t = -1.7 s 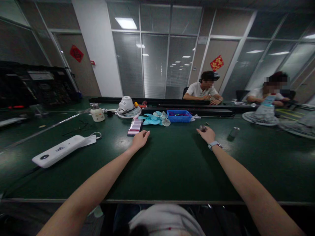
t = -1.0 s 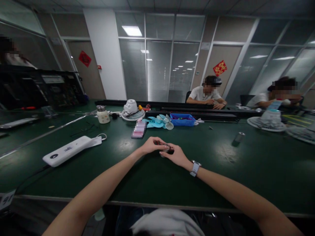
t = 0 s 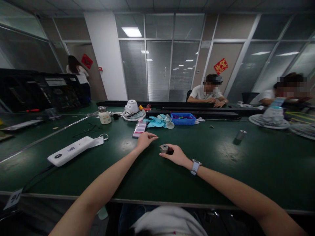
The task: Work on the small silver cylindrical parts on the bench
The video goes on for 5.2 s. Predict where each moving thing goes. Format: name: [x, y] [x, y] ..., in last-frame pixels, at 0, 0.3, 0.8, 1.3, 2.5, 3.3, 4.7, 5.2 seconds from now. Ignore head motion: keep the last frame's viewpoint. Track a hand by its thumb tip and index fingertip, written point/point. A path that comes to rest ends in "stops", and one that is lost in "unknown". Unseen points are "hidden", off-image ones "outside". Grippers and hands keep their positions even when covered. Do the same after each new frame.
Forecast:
small silver metal cylinder: [164, 149] [164, 150] [179, 138] [207, 135] [205, 134] [205, 134] [205, 134] [175, 140]
tiny dark metal pin: [158, 138] [155, 139] [153, 139] [153, 139] [155, 137] [194, 125] hidden hidden
left hand: [158, 137]/[156, 136] [155, 138]/[153, 136] [152, 131]/[152, 135] [148, 130]/[150, 138] [148, 132]/[149, 140] [149, 132]/[150, 140] [150, 132]/[150, 141] [165, 140]/[164, 137]
right hand: [161, 155]/[160, 147] [162, 153]/[161, 146] [179, 133]/[176, 134] [202, 132]/[205, 133] [155, 137]/[153, 136] [194, 125]/[193, 125] [205, 128]/[206, 125] [174, 142]/[174, 136]

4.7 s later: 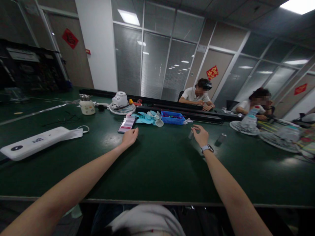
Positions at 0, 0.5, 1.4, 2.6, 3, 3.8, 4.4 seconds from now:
small silver metal cylinder: [191, 134] [163, 138] [150, 149] [190, 134] stops
tiny dark metal pin: hidden hidden [141, 135] [140, 135] [140, 135] [188, 127] [189, 130]
left hand: [138, 128]/[137, 137] [152, 138]/[152, 135] [143, 133]/[140, 132] [140, 128]/[140, 132] [135, 125]/[136, 134] [137, 126]/[137, 135] [138, 126]/[138, 136]
right hand: [192, 129]/[194, 126] [162, 140]/[162, 134] [146, 154]/[149, 148] [187, 133]/[190, 132] [159, 130]/[161, 126] [189, 127]/[189, 127] [190, 128]/[191, 129]

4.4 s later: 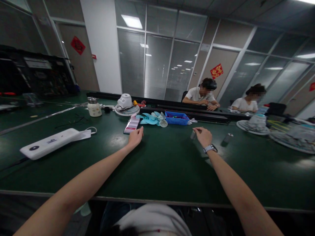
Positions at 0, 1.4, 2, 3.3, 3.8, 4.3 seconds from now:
small silver metal cylinder: [193, 134] [156, 149] [155, 149] [194, 133] stops
tiny dark metal pin: [193, 130] [157, 145] [151, 130] [144, 134] [144, 134] [160, 126]
left hand: [143, 127]/[142, 136] [155, 147]/[157, 145] [150, 131]/[150, 130] [143, 128]/[143, 133] [136, 125]/[138, 132] [141, 126]/[142, 136]
right hand: [195, 128]/[195, 129] [152, 154]/[154, 148] [152, 155]/[153, 147] [191, 131]/[194, 130] [152, 137]/[155, 131] [162, 126]/[162, 127]

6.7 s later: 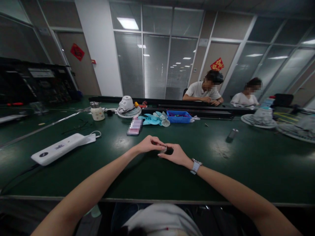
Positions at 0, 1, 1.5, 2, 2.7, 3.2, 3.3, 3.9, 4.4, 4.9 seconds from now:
small silver metal cylinder: [162, 151] [163, 145] [163, 145] [162, 150] [182, 132] [193, 130] stops
tiny dark metal pin: hidden [155, 136] [156, 135] [154, 131] [153, 133] [152, 133] [152, 134] [150, 133] [149, 133] [190, 123]
left hand: [164, 149]/[166, 147] [154, 135]/[154, 137] [155, 135]/[155, 136] [153, 132]/[155, 132] [152, 133]/[153, 129] [152, 134]/[153, 130] [151, 134]/[153, 131] [148, 139]/[148, 140] stops

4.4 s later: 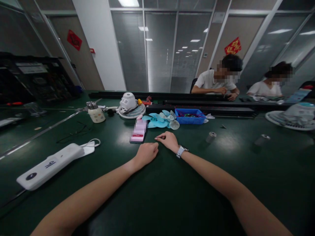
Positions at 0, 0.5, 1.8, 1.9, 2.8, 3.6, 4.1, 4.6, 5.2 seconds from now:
small silver metal cylinder: [211, 138] [211, 138] [211, 138] [211, 138] [209, 137] [174, 162] [177, 161] [207, 137] [213, 139]
tiny dark metal pin: [156, 139] [207, 128] [210, 130] [210, 130] hidden [173, 148] [159, 143] stops
left hand: [155, 148]/[155, 152] [156, 148]/[155, 152] [156, 148]/[155, 152] [156, 148]/[155, 152] [164, 148]/[161, 143] [171, 149]/[171, 147] [158, 143]/[158, 141] [156, 144]/[157, 140] [154, 146]/[154, 141]
right hand: [155, 138]/[157, 138] [208, 129]/[207, 127] [215, 134]/[209, 128] [215, 134]/[210, 128] [203, 137]/[204, 133] [172, 170]/[169, 158] [175, 163]/[171, 156] [201, 138]/[206, 135] [187, 141]/[189, 131]

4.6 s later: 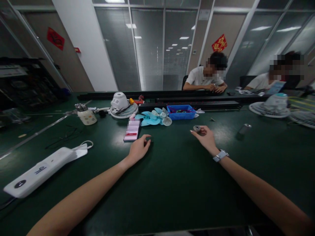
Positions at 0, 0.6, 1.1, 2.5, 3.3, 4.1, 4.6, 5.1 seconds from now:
small silver metal cylinder: [196, 130] [201, 132] [201, 132] [201, 132] [169, 161] [169, 161] [181, 143] [204, 133]
tiny dark metal pin: [151, 141] [151, 141] [154, 140] [201, 126] [170, 158] [154, 144] stops
left hand: [150, 141]/[150, 137] [148, 143]/[147, 138] [151, 148]/[154, 149] [152, 148]/[155, 147] [167, 158]/[169, 156] [153, 144]/[153, 143] [148, 140]/[150, 137] [147, 145]/[149, 149]
right hand: [191, 132]/[196, 129] [178, 135]/[180, 126] [154, 141]/[154, 140] [202, 126]/[201, 125] [165, 171]/[163, 157] [167, 169]/[163, 158] [180, 141]/[178, 140] [199, 131]/[202, 130]

